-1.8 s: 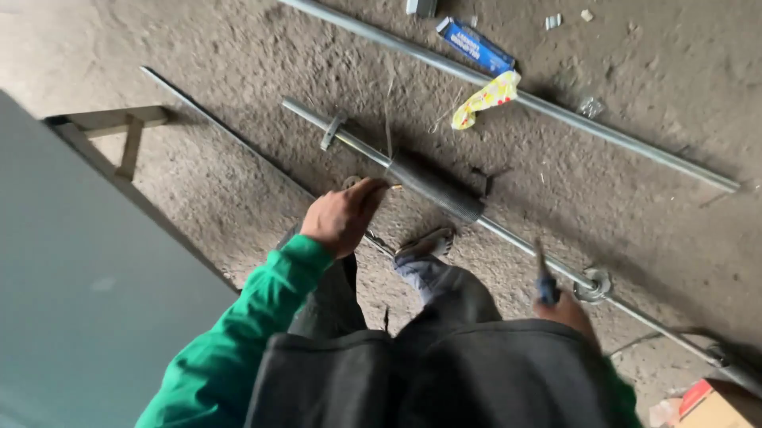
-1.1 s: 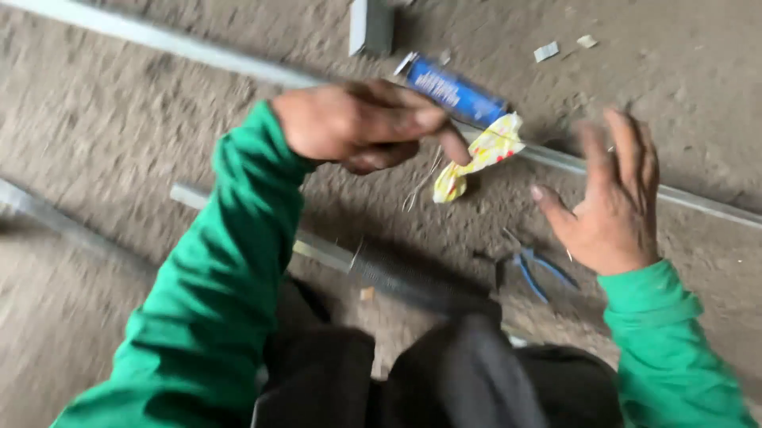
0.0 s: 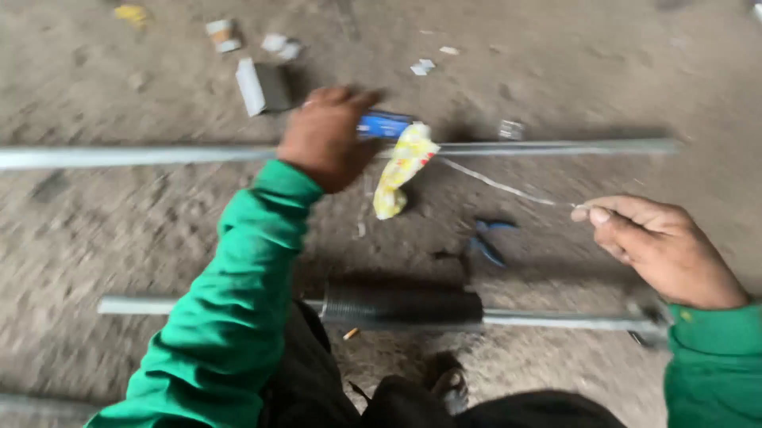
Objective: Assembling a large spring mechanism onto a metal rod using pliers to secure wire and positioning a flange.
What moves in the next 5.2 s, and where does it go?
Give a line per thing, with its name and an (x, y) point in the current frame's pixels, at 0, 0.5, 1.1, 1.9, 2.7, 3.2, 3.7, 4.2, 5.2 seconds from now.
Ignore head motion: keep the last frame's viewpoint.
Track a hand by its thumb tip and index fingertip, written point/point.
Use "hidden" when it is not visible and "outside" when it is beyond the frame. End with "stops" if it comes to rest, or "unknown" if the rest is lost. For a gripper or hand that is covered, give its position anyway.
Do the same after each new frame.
blue-handled pliers: (480, 234) (480, 234) (467, 212) (357, 362) (514, 404) hidden (581, 375) (579, 362) (407, 411)
long thin metal wire: (494, 183) (410, 111) (428, 131) (427, 115) (479, 133) (490, 150) (452, 132) (452, 137) (244, 147)
left hand: (382, 145)/(386, 107) (405, 142)/(410, 140) (399, 145)/(423, 133) (407, 142)/(418, 99) (474, 196)/(484, 166) (466, 199)/(495, 194) (422, 178)/(444, 151) (422, 179)/(447, 171) (382, 141)/(372, 161)
right hand: (606, 221)/(584, 218) (505, 162)/(501, 134) (489, 221)/(491, 222) (481, 223)/(471, 189) (503, 197)/(512, 152) (503, 190)/(502, 158) (492, 228)/(488, 188) (499, 237)/(485, 209) (482, 224)/(473, 184)

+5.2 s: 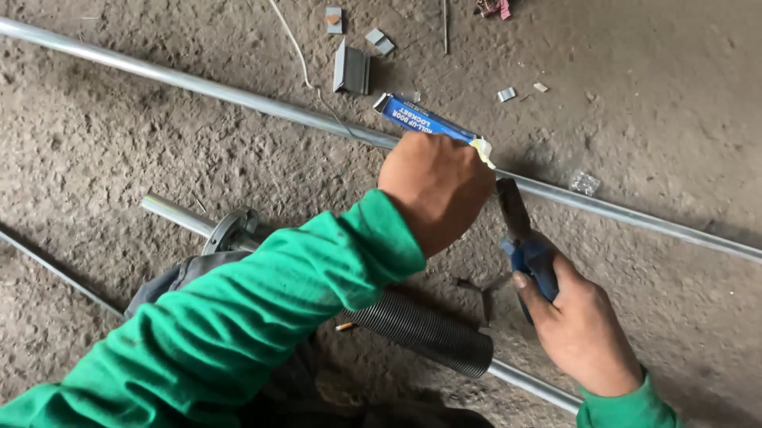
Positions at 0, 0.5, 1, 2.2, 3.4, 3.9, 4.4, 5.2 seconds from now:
blue-handled pliers: (524, 241) (513, 245) (513, 239) (494, 245) (517, 292) (529, 271) (554, 251) (558, 280)
long thin metal wire: (351, 131) (478, 180) hidden (438, 229) (513, 204) (518, 194) (500, 211) (533, 220)
left hand: (465, 171)/(448, 186) (466, 176)/(461, 176) (470, 159)/(467, 170) (438, 226)/(424, 235) (506, 197)/(510, 201) (514, 195)/(513, 201) (486, 212)/(495, 215) (499, 227)/(512, 243)
right hand: (521, 285)/(526, 246) (515, 283)/(513, 261) (510, 275)/(517, 245) (542, 246)/(531, 221) (520, 351)/(497, 307) (522, 312)/(521, 280) (584, 301)/(592, 238) (565, 318)/(568, 304)

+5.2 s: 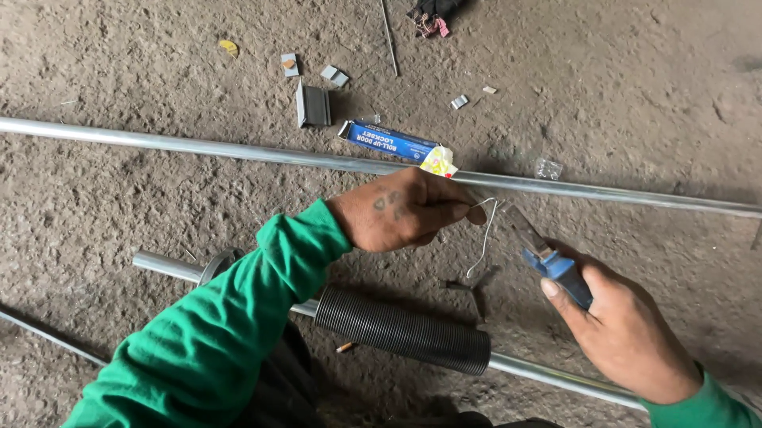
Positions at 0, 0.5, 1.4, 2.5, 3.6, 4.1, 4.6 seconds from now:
blue-handled pliers: (543, 256) (547, 262) (553, 262) (550, 255) (522, 283) stops
long thin metal wire: (491, 204) (497, 217) (322, 247) (470, 57) (444, 122) (512, 181) (515, 184)
left hand: (457, 218)/(477, 230) (463, 225)/(481, 240) (491, 226)/(471, 223) (430, 90)/(453, 116) (444, 136)/(424, 142) (500, 180)/(489, 165) (495, 201)/(488, 214)
right hand: (553, 294)/(555, 278) (559, 300)/(560, 252) (607, 288)/(607, 235) (564, 272)/(563, 264) (502, 192)/(489, 192) (519, 218)/(510, 205) (536, 219)/(527, 209)

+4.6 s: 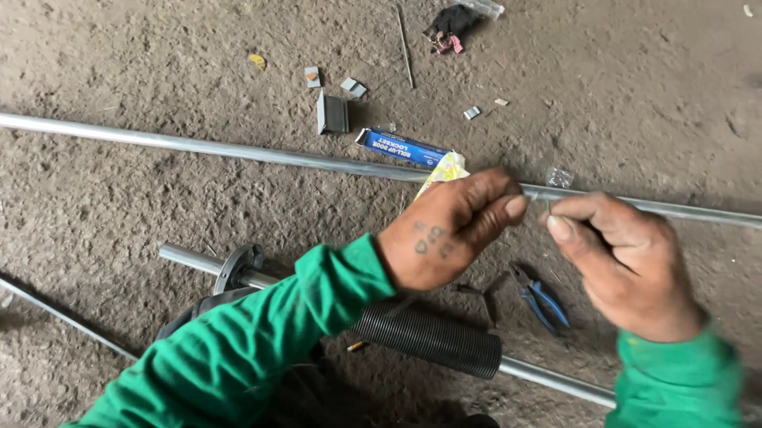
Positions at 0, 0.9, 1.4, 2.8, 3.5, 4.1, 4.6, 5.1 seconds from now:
long thin metal wire: (536, 196) (408, 320) (396, 295) (480, 203) (327, 247) (454, 194) (454, 211) (465, 205)
left hand: (515, 212)/(508, 225) (540, 288)/(533, 316) (520, 189)/(519, 211) (470, 87)/(487, 142) (480, 103)/(468, 117) (425, 36)/(419, 66) (380, 55)/(445, 126) (410, 84)/(413, 79)
right hand: (557, 233)/(548, 222) (525, 246)/(532, 218) (544, 185)/(539, 178) (490, 231)/(472, 233) (561, 175)/(550, 179) (443, 240)/(417, 249) (474, 245)/(464, 270) (485, 240)/(473, 247)

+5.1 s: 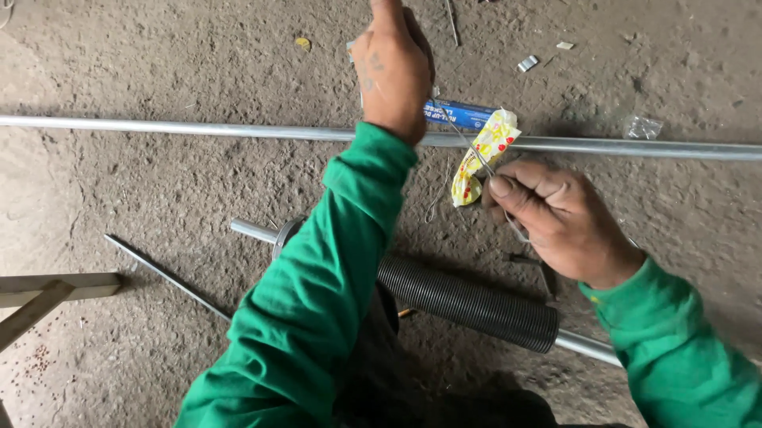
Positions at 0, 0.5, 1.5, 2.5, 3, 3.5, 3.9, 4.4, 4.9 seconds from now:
blue-handled pliers: (570, 230) (570, 230) (620, 253) (595, 205) (613, 201) (623, 212) (633, 242) (634, 270) (456, 229)
long thin metal wire: (476, 155) (520, 143) (626, 114) (606, 122) (608, 158) (622, 172) (525, 129) (356, 159) (346, 163)
left hand: (406, 22)/(408, 15) (493, 147)/(489, 138) (578, 132)/(598, 140) (557, 141)/(566, 141) (555, 172)/(562, 169) (567, 181)/(572, 173) (559, 168)/(571, 158) (418, 125)/(425, 126) (296, 113)/(316, 112)
right hand: (500, 191)/(488, 201) (579, 146)/(579, 139) (632, 324)/(608, 280) (591, 270)/(607, 249) (594, 255)/(610, 239) (589, 245)/(587, 241) (635, 257)/(619, 262) (633, 298)/(640, 301) (467, 239)/(476, 224)

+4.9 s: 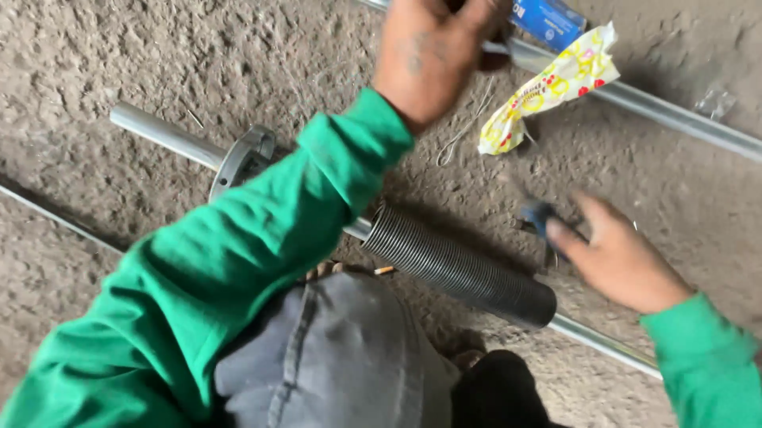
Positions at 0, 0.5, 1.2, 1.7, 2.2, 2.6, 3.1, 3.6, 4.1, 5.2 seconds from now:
blue-handled pliers: (538, 218) (527, 187) (527, 187) (527, 187) (527, 187) (527, 187) (529, 190) (534, 220) (584, 270) (577, 276)
long thin metal wire: (515, 114) (560, 135) (585, 133) (537, 223) (510, 276) (528, 266) (496, 219) (493, 182) (552, 202) (571, 217)
left hand: (499, 1)/(509, 12) (545, 49)/(549, 49) (574, 63)/(577, 46) (507, 258)/(517, 249) (493, 273)/(480, 273) (503, 262)/(485, 272) (469, 221)/(471, 219) (470, 194)/(478, 184) (532, 216)/(537, 228) (542, 222)/(540, 244)
right hand: (558, 234)/(556, 216) (614, 198)/(567, 213) (621, 233)/(623, 268) (545, 303)/(550, 298) (520, 285)/(547, 292) (540, 277)/(578, 285) (549, 226)/(568, 193) (551, 249)/(561, 257) (597, 352)/(597, 307) (581, 346)/(595, 311)

